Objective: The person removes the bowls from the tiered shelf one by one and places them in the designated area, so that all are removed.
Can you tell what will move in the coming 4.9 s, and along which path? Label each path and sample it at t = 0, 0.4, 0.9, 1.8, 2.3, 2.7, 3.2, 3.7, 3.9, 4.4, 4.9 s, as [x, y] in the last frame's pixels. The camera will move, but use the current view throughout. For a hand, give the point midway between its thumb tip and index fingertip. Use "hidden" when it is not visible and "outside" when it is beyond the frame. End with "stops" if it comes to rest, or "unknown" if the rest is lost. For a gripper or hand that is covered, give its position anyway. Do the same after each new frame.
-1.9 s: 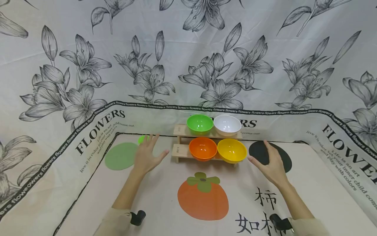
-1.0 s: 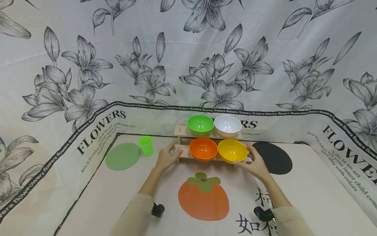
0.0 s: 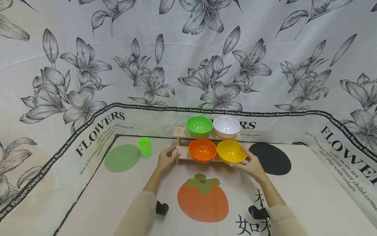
yellow bowl: [232, 152] [234, 154] [237, 162] [216, 180] [203, 182] [195, 183] stops
right hand: [241, 153] [244, 155] [247, 164] [226, 180] [213, 180] [206, 181] [203, 182] [207, 179] [215, 170] [216, 154] [212, 151]

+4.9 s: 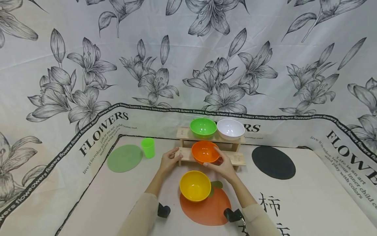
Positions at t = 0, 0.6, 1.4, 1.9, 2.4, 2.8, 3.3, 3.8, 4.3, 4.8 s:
orange bowl: [206, 153] [208, 152] [214, 157] [219, 164] [222, 172] [224, 178] [227, 184] [227, 187] stops
right hand: [216, 154] [218, 155] [224, 159] [230, 165] [233, 174] [236, 180] [238, 185] stops

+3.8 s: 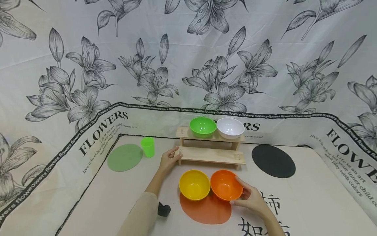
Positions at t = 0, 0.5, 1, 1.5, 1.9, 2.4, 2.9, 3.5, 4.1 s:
right hand: [238, 186] [238, 186] [237, 187] [238, 184] [247, 163] [249, 142] [246, 132] [241, 129] [242, 130]

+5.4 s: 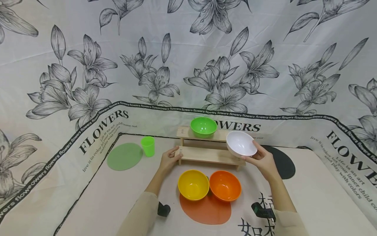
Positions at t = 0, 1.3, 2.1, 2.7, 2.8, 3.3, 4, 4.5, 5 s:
white bowl: [242, 144] [255, 171] [259, 180] [257, 185] [257, 185] [258, 189] [255, 186] stops
right hand: [253, 147] [267, 174] [270, 183] [269, 187] [268, 187] [269, 190] [270, 174] [258, 150] [238, 136]

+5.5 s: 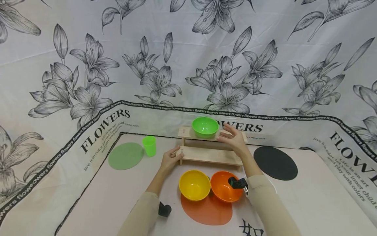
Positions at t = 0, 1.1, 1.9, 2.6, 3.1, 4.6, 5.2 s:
green bowl: [206, 127] [208, 128] [217, 133] [229, 142] [237, 149] [280, 173] [290, 182]
right hand: [227, 130] [217, 129] [228, 134] [239, 144] [247, 151] [292, 176] [304, 186]

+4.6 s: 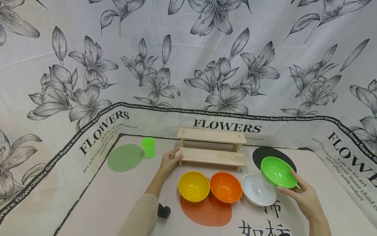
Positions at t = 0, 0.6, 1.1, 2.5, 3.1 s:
green bowl: [279, 173] [289, 183] [291, 188] [293, 192] [292, 192]
right hand: [291, 176] [302, 186] [304, 190] stops

